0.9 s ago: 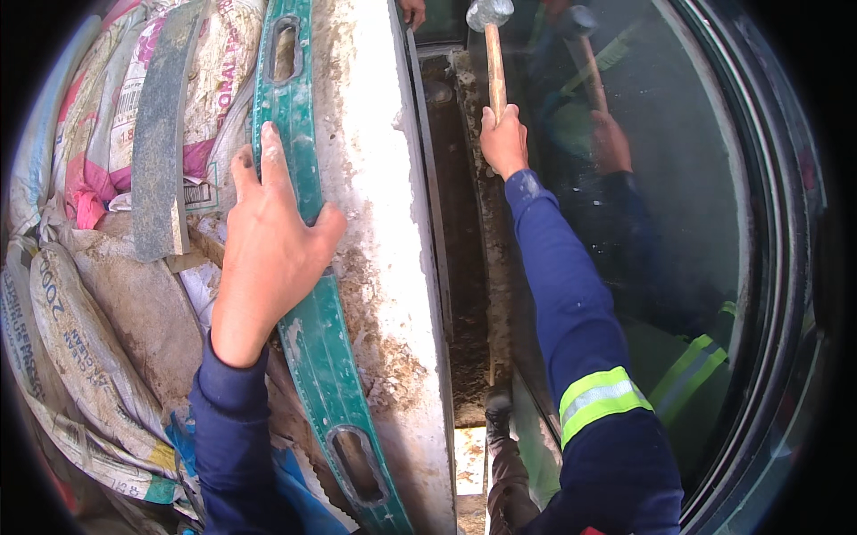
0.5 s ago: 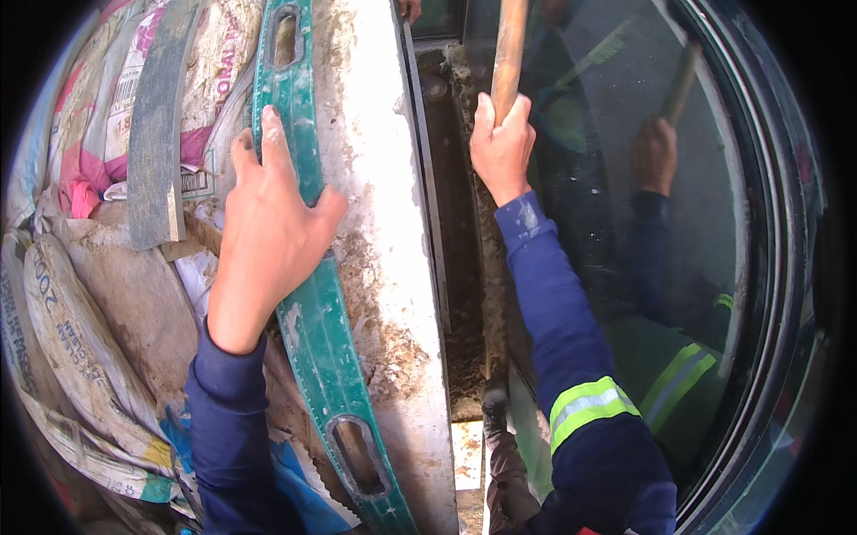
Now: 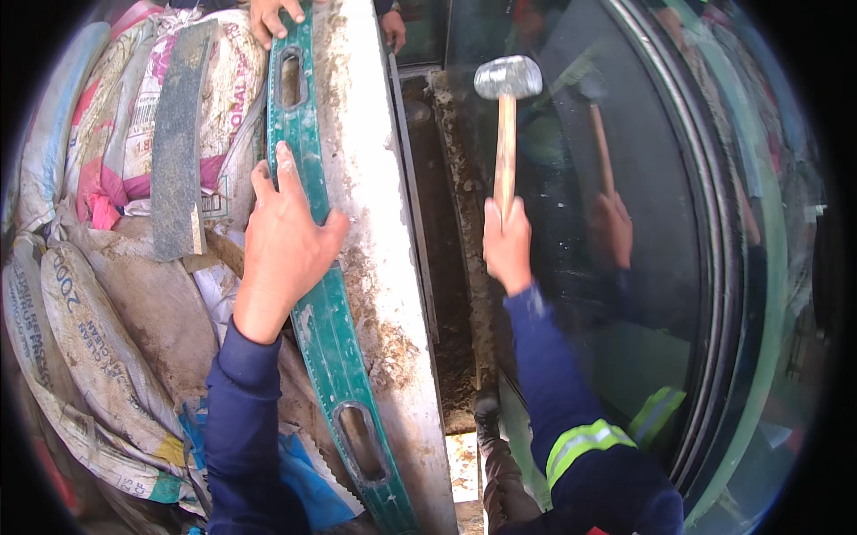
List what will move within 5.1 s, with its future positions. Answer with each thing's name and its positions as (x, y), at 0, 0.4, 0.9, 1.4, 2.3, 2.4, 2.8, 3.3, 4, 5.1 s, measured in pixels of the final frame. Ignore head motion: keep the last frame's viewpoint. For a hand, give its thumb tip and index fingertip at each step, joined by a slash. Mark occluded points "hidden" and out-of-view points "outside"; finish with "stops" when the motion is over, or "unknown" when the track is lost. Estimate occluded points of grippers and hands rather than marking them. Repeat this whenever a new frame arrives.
green spirit level: (311, 247) (310, 235) (287, 211) (306, 244) (416, 205) (416, 208) (411, 202) (408, 192) stops
rubber mallet with wooden handle: (506, 134) (485, 307) (360, 366) (368, 394) stops
left hand: (325, 212)/(272, 149) (310, 177)/(272, 118) (271, 150)/(262, 89) (259, 139)/(260, 67) (398, 237)/(393, 187) (403, 238)/(397, 188) (406, 243)/(398, 194) (409, 240)/(399, 192) (420, 241)/(404, 191) (419, 243)/(403, 191)
right hand: (487, 206)/(495, 215) (474, 425)/(482, 423) (410, 473)/(427, 458) outside/(426, 487) (438, 330)/(445, 306) (434, 327)/(441, 304) (426, 312)/(434, 297) (423, 302)/(429, 289) stops

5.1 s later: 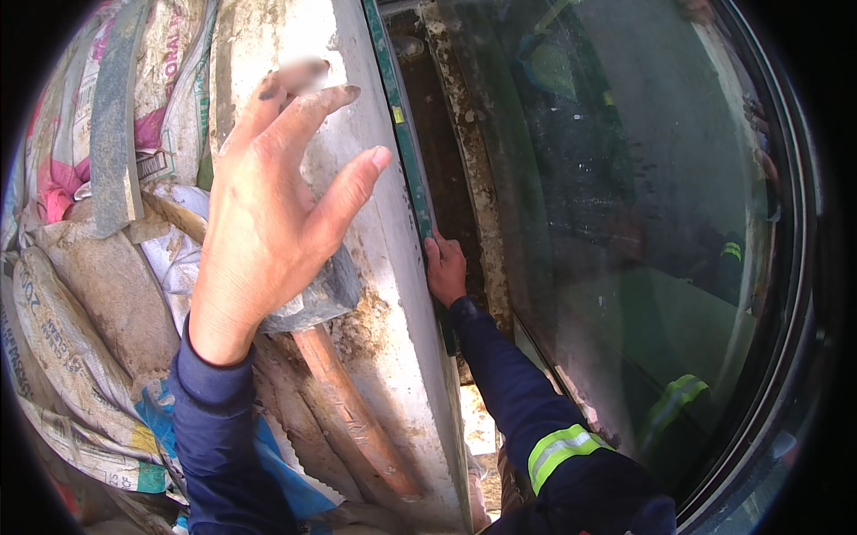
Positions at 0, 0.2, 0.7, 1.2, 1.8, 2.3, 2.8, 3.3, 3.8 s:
green spirit level: (400, 119) (401, 119) (403, 122) (396, 116) (396, 129) (411, 138) (477, 195) outside hidden
left hand: (373, 158)/(346, 92) (373, 156)/(350, 93) (259, 293)/(245, 200) (166, 528)/(124, 496) (184, 530)/(138, 496) (191, 531)/(153, 509) (200, 473)/(150, 458) outside unknown
right hand: (427, 243)/(432, 230) (427, 243)/(433, 230) (420, 240)/(430, 229) (421, 236)/(433, 227) (415, 226)/(429, 231) (422, 224)/(437, 225) (470, 333)/(481, 320) outside outside

